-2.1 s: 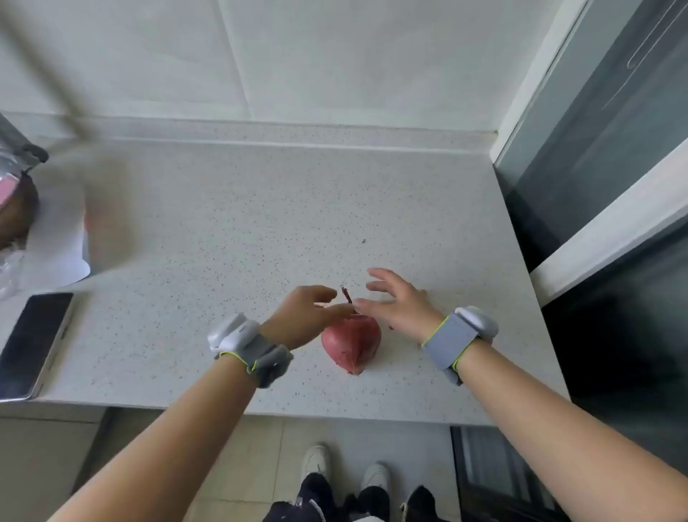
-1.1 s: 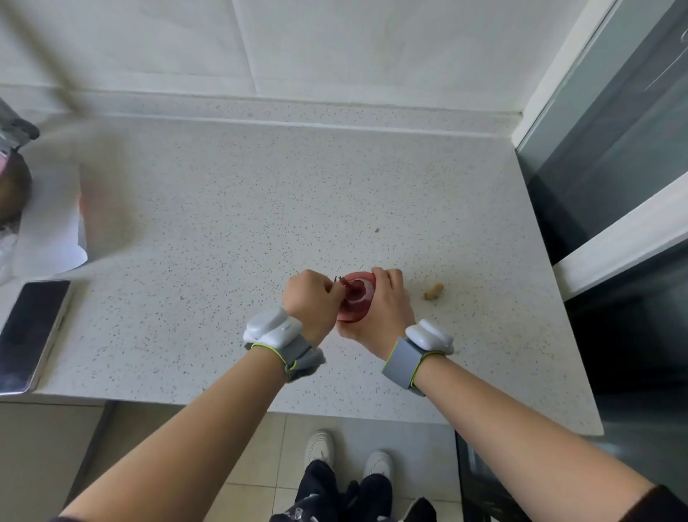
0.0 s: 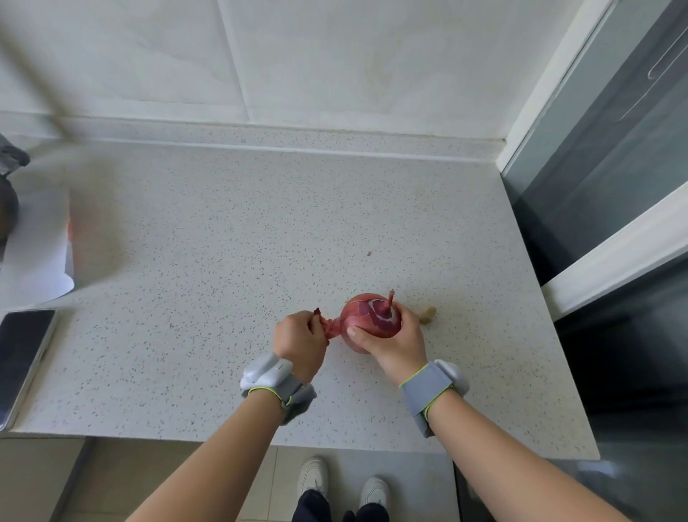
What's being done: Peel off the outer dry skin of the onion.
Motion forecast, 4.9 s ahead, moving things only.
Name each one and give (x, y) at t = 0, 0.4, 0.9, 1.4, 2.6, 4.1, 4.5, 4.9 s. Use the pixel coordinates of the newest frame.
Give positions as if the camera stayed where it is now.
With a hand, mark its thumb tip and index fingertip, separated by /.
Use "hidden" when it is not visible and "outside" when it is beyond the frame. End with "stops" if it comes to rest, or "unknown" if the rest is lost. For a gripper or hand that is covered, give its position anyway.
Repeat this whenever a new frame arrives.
red onion: (370, 321) (370, 293) (368, 294) (364, 279) (365, 295) (360, 301) (352, 305) (353, 323)
small crumpled piece of onion skin: (329, 326) (310, 313) (307, 322) stops
left hand: (314, 314)/(324, 331) (298, 291)/(304, 306) (316, 257)/(307, 279) (347, 249)/(355, 261) (340, 269)/(351, 264) (345, 280)/(353, 281) (345, 274)/(352, 275) (348, 291)/(347, 307)
right hand: (346, 331)/(379, 301) (356, 290)/(368, 272) (366, 290)/(371, 269) (362, 263)/(364, 257) (368, 265)/(358, 277) (362, 282)/(350, 277) (353, 279)/(340, 256) (351, 289)/(344, 285)

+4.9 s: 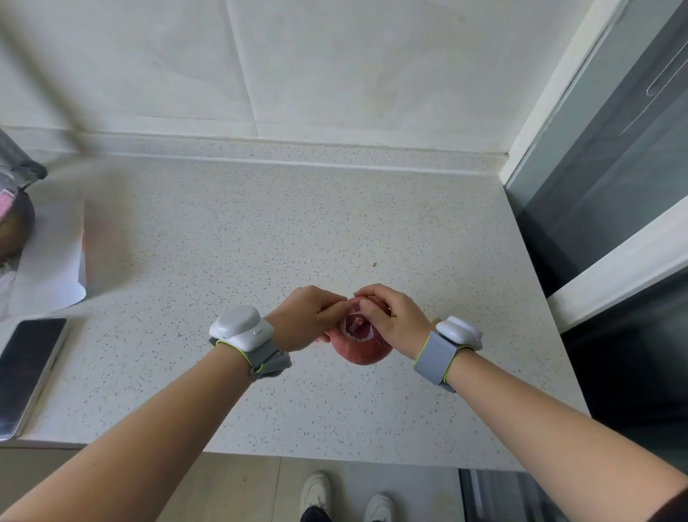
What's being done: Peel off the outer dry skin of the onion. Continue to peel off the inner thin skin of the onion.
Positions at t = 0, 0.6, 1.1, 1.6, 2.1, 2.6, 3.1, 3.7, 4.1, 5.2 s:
red onion: (359, 333) (360, 335) (361, 329) (363, 315) (352, 312) (364, 296) (364, 287) (367, 281) (362, 286) (377, 282)
long pointed strip of onion skin: hidden hidden hidden hidden (320, 288) (328, 271) (338, 257) (332, 248) (324, 252) (271, 252)
left hand: (354, 301)/(354, 317) (350, 303)/(335, 326) (337, 300)/(335, 314) (318, 291)/(336, 295) (306, 295)/(328, 281) (317, 269)/(321, 267) (328, 231)/(345, 233) (344, 240)/(348, 258) (327, 245)/(339, 259) (272, 235)/(292, 238)
right hand: (357, 298)/(350, 294) (358, 297)/(348, 298) (358, 296)/(349, 291) (372, 286)/(364, 281) (371, 290)/(357, 291) (384, 268)/(369, 278) (368, 255)/(369, 266) (355, 249)/(356, 256) (351, 258)/(357, 260) (392, 248)/(350, 265)

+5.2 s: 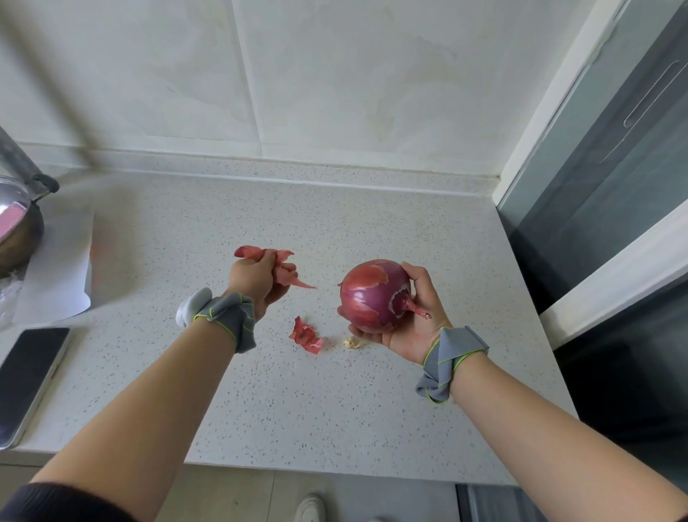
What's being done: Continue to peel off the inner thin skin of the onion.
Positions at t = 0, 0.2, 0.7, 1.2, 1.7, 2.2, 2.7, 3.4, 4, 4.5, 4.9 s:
red onion: (375, 295) (381, 296) (385, 303) (375, 295) (362, 284) (362, 286) (363, 287) (374, 293) (367, 285) stops
long pointed strip of onion skin: (275, 265) (266, 285) (273, 324) (292, 333) (291, 357) stops
small flake of onion skin: hidden hidden hidden hidden hidden hidden (334, 269) (296, 320) hidden hidden hidden
left hand: (275, 249)/(294, 253) (262, 282)/(270, 291) (286, 313)/(251, 304) (297, 321)/(274, 308) (345, 275)/(348, 266) (335, 270)/(339, 268) (321, 267)/(336, 270) (293, 325)/(299, 324) (340, 272)/(343, 262) (332, 273)/(339, 272) (321, 267)/(332, 269)
right hand: (389, 263)/(349, 279) (401, 270)/(362, 283) (402, 275)/(367, 285) (383, 264)/(369, 275) (359, 254)/(356, 268) (359, 253)/(357, 268) (373, 258)/(354, 265) (385, 267)/(368, 273) (370, 260)/(350, 266) (374, 259)/(354, 266) (366, 258)/(355, 270)

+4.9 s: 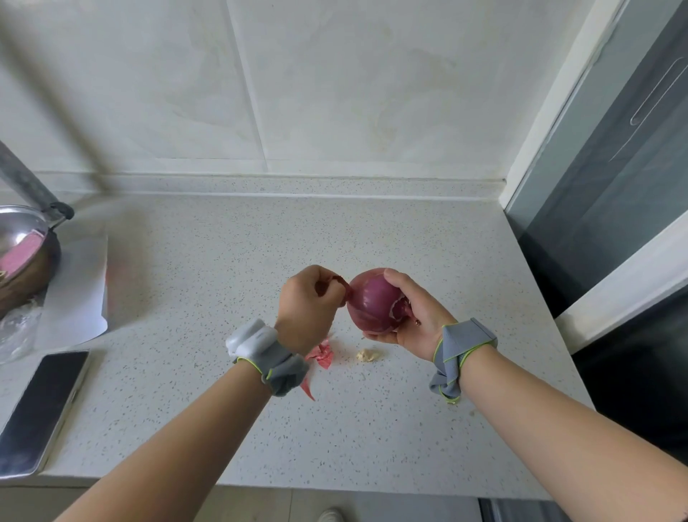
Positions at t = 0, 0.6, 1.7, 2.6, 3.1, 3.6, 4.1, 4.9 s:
red onion: (377, 301) (381, 310) (385, 289) (383, 280) (384, 278) (382, 278) (381, 280) (376, 286)
left hand: (332, 282)/(342, 284) (305, 305)/(310, 300) (367, 296)/(377, 297) (362, 295)/(362, 302) (356, 296)/(360, 298) (350, 295)/(354, 296) (352, 296)/(351, 300) (357, 285)/(352, 292)
right hand: (376, 272)/(366, 283) (396, 283)/(369, 299) (388, 273)/(377, 272) (382, 265)/(400, 269) (382, 261)/(403, 262) (382, 257)/(394, 264) (375, 263)/(400, 265) (387, 262)/(367, 274)

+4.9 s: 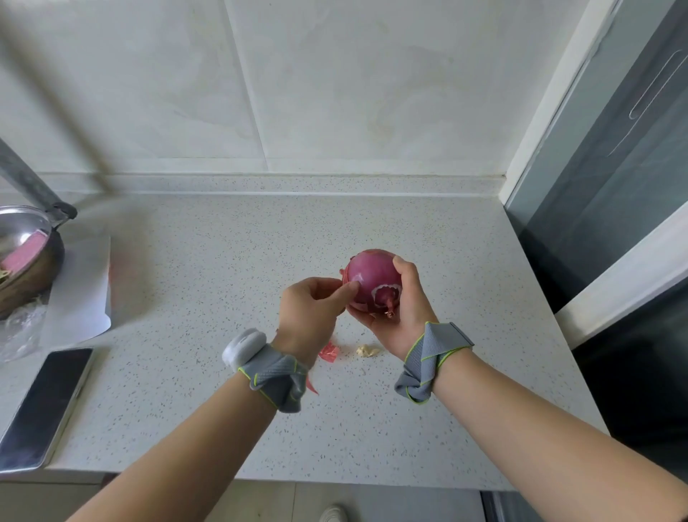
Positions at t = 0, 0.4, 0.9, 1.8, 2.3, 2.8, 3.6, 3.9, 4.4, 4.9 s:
red onion: (375, 281) (378, 282) (381, 279) (381, 275) (373, 277) (384, 283) (383, 286) (377, 305) (383, 313) (386, 313)
large sheet of onion skin: hidden hidden (342, 273) (344, 268) (338, 263) (347, 276) (347, 264) (348, 281) (336, 296) (339, 286)
left hand: (356, 279)/(351, 286) (355, 283)/(357, 291) (338, 277)/(340, 284) (331, 278)/(334, 279) (350, 265)/(349, 273) (348, 277)/(336, 284) (365, 274)/(363, 268) (365, 292)/(361, 281) (339, 299)/(336, 287) (361, 291)/(362, 286)
right hand: (385, 256)/(366, 269) (390, 259)/(370, 267) (401, 259)/(366, 268) (401, 256)/(360, 258) (380, 250)/(379, 254) (373, 276)/(382, 254) (383, 266)/(381, 256) (358, 311)/(362, 268) (368, 321)/(365, 271) (382, 316)/(383, 269)

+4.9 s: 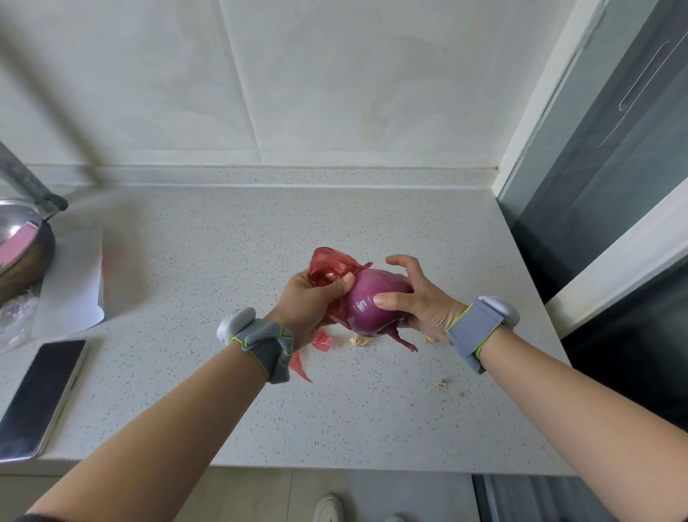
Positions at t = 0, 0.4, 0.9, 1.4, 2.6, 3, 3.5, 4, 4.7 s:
red onion: (377, 301) (367, 313) (372, 309) (393, 282) (387, 278) (391, 280) (385, 279) (379, 276) (387, 274)
large sheet of onion skin: (331, 274) (328, 277) (295, 296) (316, 307) (294, 303) stops
left hand: (354, 280)/(354, 275) (339, 282)/(338, 275) (286, 284)/(281, 285) (325, 283)/(319, 301) (394, 280)/(377, 332) (376, 269)/(370, 273) (368, 265)/(363, 278) (358, 261)/(350, 267) (362, 261)/(363, 264)
right hand: (373, 303)/(375, 259) (348, 331)/(353, 284) (371, 302)/(359, 292) (408, 254)/(378, 278) (396, 250)/(371, 274) (393, 249)/(372, 274) (383, 246)/(366, 272) (374, 247)/(362, 268) (386, 249)/(375, 262)

